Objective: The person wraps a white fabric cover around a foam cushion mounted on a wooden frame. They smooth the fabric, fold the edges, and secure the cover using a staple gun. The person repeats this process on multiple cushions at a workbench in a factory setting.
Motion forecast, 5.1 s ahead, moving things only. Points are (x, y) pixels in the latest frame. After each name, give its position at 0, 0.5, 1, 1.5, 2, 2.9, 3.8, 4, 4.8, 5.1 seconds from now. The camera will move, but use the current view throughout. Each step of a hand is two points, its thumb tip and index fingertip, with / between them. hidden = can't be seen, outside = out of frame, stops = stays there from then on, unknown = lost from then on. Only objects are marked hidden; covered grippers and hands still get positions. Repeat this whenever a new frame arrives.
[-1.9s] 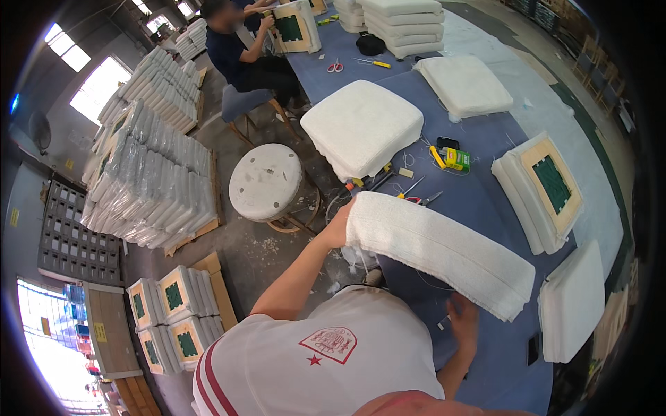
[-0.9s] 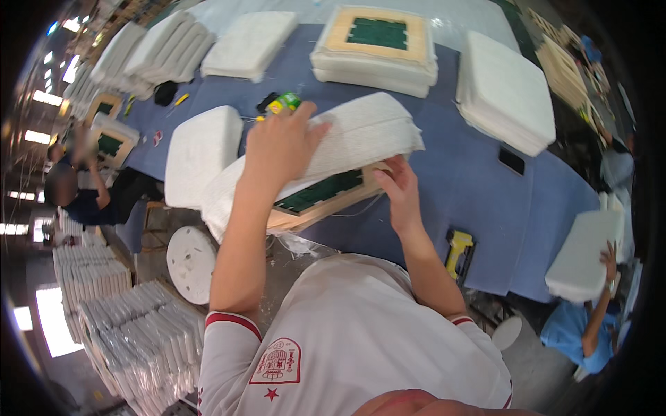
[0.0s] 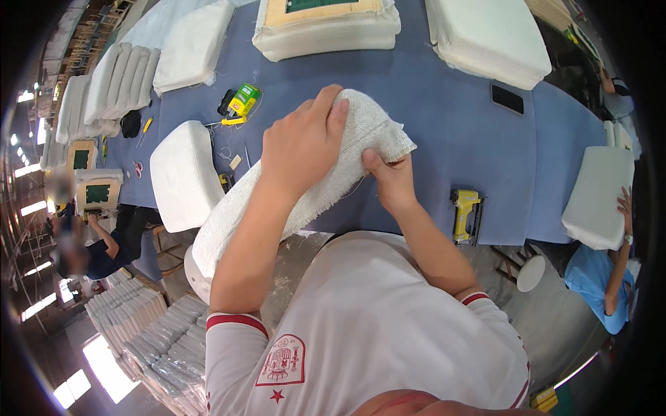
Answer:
white fabric-covered cushion with wooden frame: (317, 182) (348, 153) (321, 166) (300, 182) (307, 192) (295, 173) (296, 179) (297, 180) (316, 210) (381, 213)
yellow and black staple gun: (466, 213) (466, 213) (466, 213) (466, 213) (466, 213) (466, 204) (386, 173) (387, 173) (420, 195) (441, 196)
left hand: (341, 105)/(335, 94) (369, 153)/(376, 103) (341, 145)/(343, 91) (356, 151)/(344, 90) (372, 154)/(347, 99) (347, 112)/(337, 64) (330, 135)/(345, 75) (332, 136)/(347, 75) (344, 186)/(354, 101) (418, 201)/(434, 133)
right hand: (363, 148)/(363, 131) (370, 162)/(363, 145) (351, 150)/(343, 151) (367, 154)/(359, 151) (381, 151)/(368, 159) (457, 213)/(473, 201) (365, 179)/(374, 165) (365, 180)/(371, 167) (401, 200)/(407, 187) (431, 205)/(439, 186)

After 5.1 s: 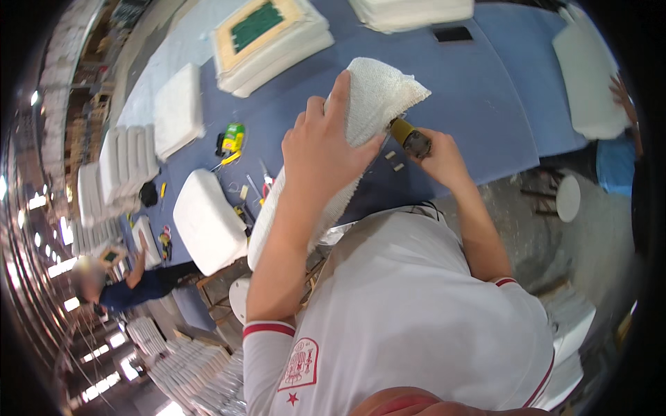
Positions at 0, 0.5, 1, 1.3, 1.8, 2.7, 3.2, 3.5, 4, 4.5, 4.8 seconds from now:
white fabric-covered cushion with wooden frame: (338, 161) (379, 159) (383, 173) (378, 173) (336, 155) (307, 136) (314, 132) (318, 132) (310, 135) (316, 132) (319, 130)
yellow and black staple gun: (410, 137) (470, 137) (470, 137) (470, 137) (470, 137) (418, 129) (368, 113) (381, 94) (380, 93) (378, 91) (380, 82)
left hand: (371, 141)/(344, 76) (401, 134)/(370, 84) (401, 94)/(388, 91) (400, 98)/(386, 92) (355, 83)/(331, 63) (291, 71)/(277, 64) (311, 70)/(303, 47) (322, 84)/(323, 50) (287, 67)/(273, 52) (314, 90)/(315, 47) (317, 90)/(320, 51)
right hand: (409, 151)/(409, 133) (450, 116)/(445, 85) (443, 125)/(422, 82) (438, 125)/(417, 79) (373, 92)/(382, 63) (412, 138)/(422, 117) (360, 142)/(359, 109) (362, 127)/(364, 98) (356, 132)/(353, 98) (358, 134)/(357, 109) (353, 118)/(352, 100)

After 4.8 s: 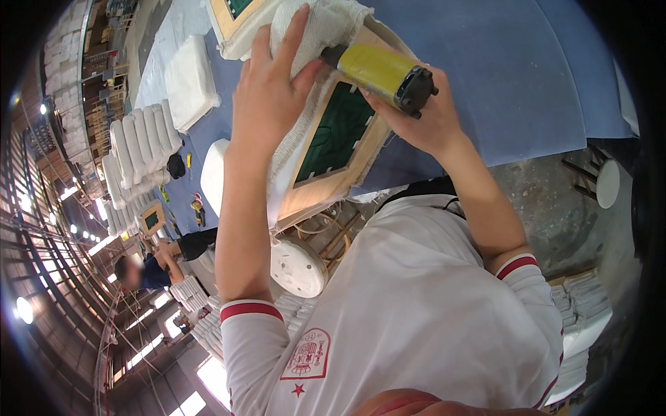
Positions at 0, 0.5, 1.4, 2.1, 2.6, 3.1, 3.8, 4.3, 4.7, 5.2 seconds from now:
white fabric-covered cushion with wooden frame: (325, 112) (323, 114) (324, 124) (322, 120) (317, 124) (319, 124) (308, 122) (305, 137) stops
yellow and black staple gun: (382, 76) (371, 90) (371, 99) (352, 120) (351, 120) (346, 139) (343, 137) (334, 157) (331, 161) (325, 170)
left hand: (317, 60)/(310, 11) (312, 78)/(308, 10) (307, 89)/(296, 41) (308, 107)/(293, 41) (290, 102)/(276, 62) (297, 116)/(283, 62) (256, 94)/(241, 76) (286, 125)/(274, 84) (291, 134)/(279, 88) (292, 138)/(263, 80)
right hand: (368, 92)/(364, 69) (364, 111)/(354, 66) (359, 118)/(352, 78) (348, 135)/(338, 94) (346, 128)/(336, 86) (340, 145)/(330, 106) (339, 139)/(321, 98) (333, 159)/(321, 120) (333, 163)/(317, 126) (326, 171)/(310, 134)

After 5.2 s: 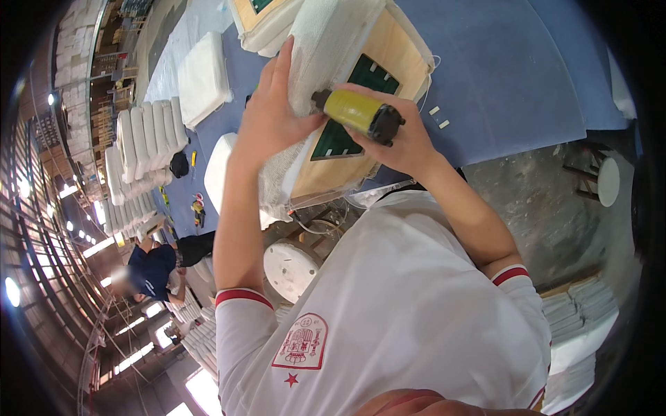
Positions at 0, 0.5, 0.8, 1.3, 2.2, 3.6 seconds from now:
white fabric-covered cushion with wooden frame: (335, 99) (327, 110) (328, 110) (326, 107) (312, 120) (307, 132)
yellow and black staple gun: (359, 113) (360, 114) (357, 130) (341, 139) (342, 143) (337, 169)
left hand: (319, 101)/(299, 40) (299, 102)/(292, 66) (303, 112)/(296, 68) (296, 126)/(295, 68) (290, 127)/(284, 90) (278, 145)/(270, 113)
right hand: (353, 131)/(341, 89) (353, 130)/(338, 87) (350, 142)/(337, 99) (342, 156)/(323, 113) (342, 153)/(321, 117) (336, 178)/(317, 141)

